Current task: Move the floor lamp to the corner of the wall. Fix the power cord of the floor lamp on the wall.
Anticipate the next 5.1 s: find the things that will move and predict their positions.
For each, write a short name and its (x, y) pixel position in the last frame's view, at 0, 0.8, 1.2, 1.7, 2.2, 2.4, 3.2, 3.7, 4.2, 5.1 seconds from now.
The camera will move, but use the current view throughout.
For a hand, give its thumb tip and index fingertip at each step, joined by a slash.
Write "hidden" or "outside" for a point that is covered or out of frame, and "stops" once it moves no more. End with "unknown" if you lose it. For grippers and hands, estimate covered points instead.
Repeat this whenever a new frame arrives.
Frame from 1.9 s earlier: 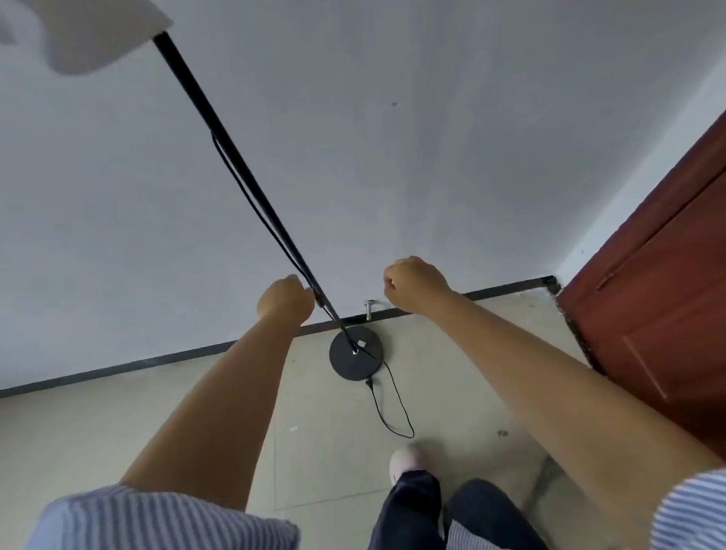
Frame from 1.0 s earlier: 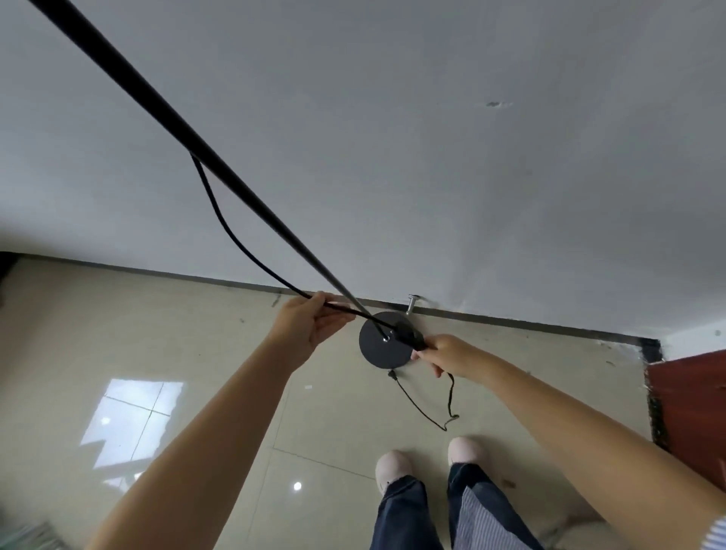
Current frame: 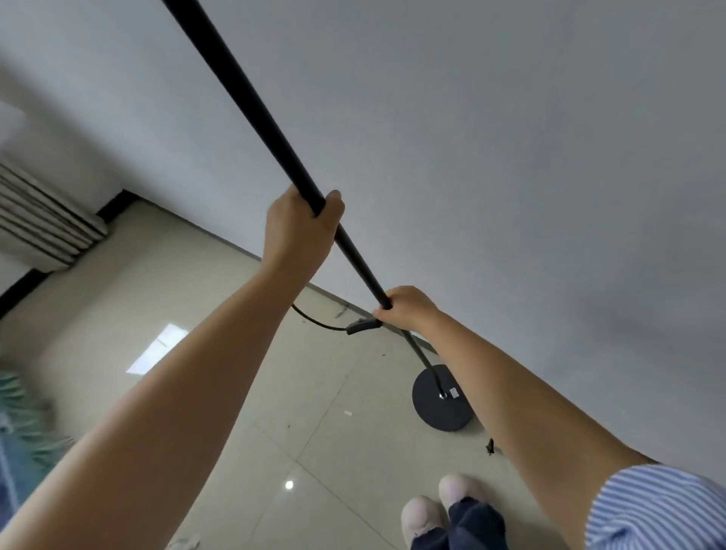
black floor lamp: (340, 236) (30, 271) outside outside outside outside outside outside outside outside
black power cord with inline switch: (363, 325) (134, 347) (7, 307) outside outside outside outside outside outside outside
left hand: (325, 189)/(324, 215) outside outside outside outside outside outside outside outside outside
right hand: (374, 312)/(385, 321) (158, 318)/(154, 319) (42, 285)/(29, 280) outside outside outside outside outside outside outside

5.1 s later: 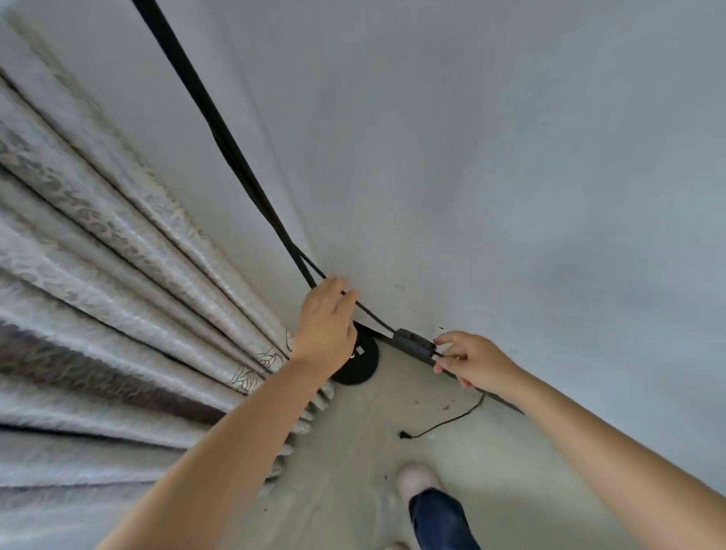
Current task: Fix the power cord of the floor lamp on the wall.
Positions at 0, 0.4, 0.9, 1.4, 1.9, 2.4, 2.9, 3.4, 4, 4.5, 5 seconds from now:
black power cord with inline switch: (415, 344) (473, 406) (492, 395) (436, 351) (398, 306) (388, 301) (395, 297) (400, 293) (431, 323) (473, 324) (479, 318)
left hand: (344, 316)/(349, 286) (426, 367)/(433, 353) (416, 373)/(417, 353) (400, 345)/(398, 346) (366, 310)/(371, 307) (367, 298)/(367, 299) (369, 299)/(374, 307) (372, 293)/(378, 301) (413, 313)/(417, 313) (462, 314)/(464, 313) (468, 312)/(471, 307)
right hand: (439, 358)/(428, 342) (500, 449)/(495, 447) (558, 433)/(559, 450) (472, 358)/(467, 366) (417, 308)/(414, 309) (402, 303)/(399, 299) (412, 294)/(410, 294) (418, 291)/(418, 290) (441, 330)/(431, 335) (485, 331)/(481, 333) (487, 318)/(491, 318)

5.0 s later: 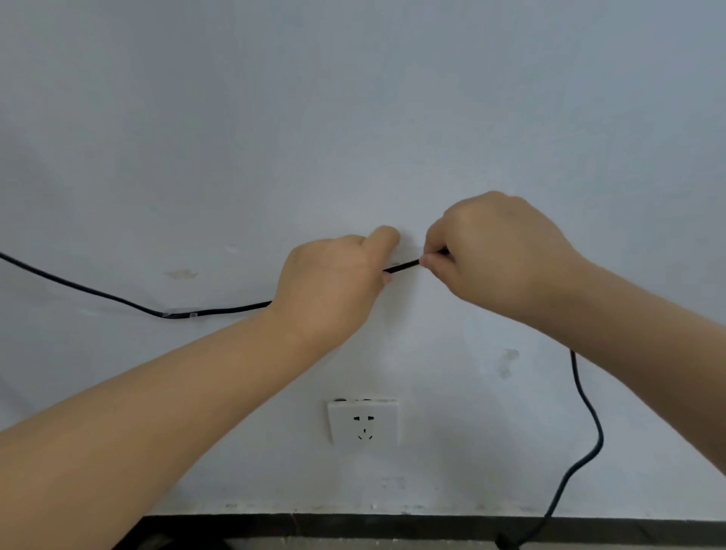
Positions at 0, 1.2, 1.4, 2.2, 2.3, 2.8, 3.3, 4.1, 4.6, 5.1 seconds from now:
black power cord with inline switch: (402, 266) (451, 271) (456, 276) (479, 315) (482, 316) (473, 317) (480, 320) (455, 450) (448, 468) (434, 459)
left hand: (371, 274)/(370, 253) (413, 261)/(426, 259) (408, 277)/(427, 282) (502, 339)/(510, 371) (506, 339)/(513, 369) (493, 349)/(501, 366) (404, 413)/(410, 407) outside/(355, 517) outside/(375, 539) (352, 518)/(361, 502)
right hand: (419, 235)/(427, 247) (489, 305)/(465, 297) (520, 362)/(502, 373) (517, 394)/(518, 412) (524, 388)/(523, 406) (505, 394)/(495, 410) (467, 425)/(467, 430) (409, 494)/(405, 515) (417, 493)/(414, 508) (406, 467)/(406, 481)

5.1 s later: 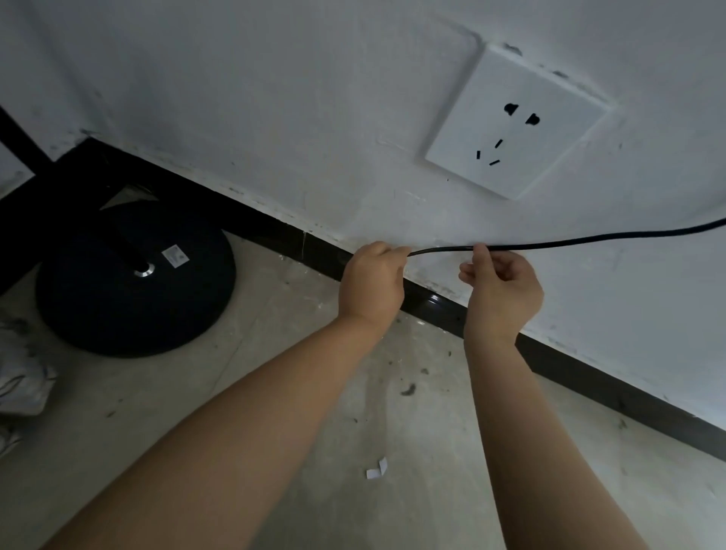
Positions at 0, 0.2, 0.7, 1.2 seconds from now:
left hand: (385, 262)/(401, 253) (386, 268)/(401, 258) (394, 263)/(400, 257) (395, 280)/(409, 267)

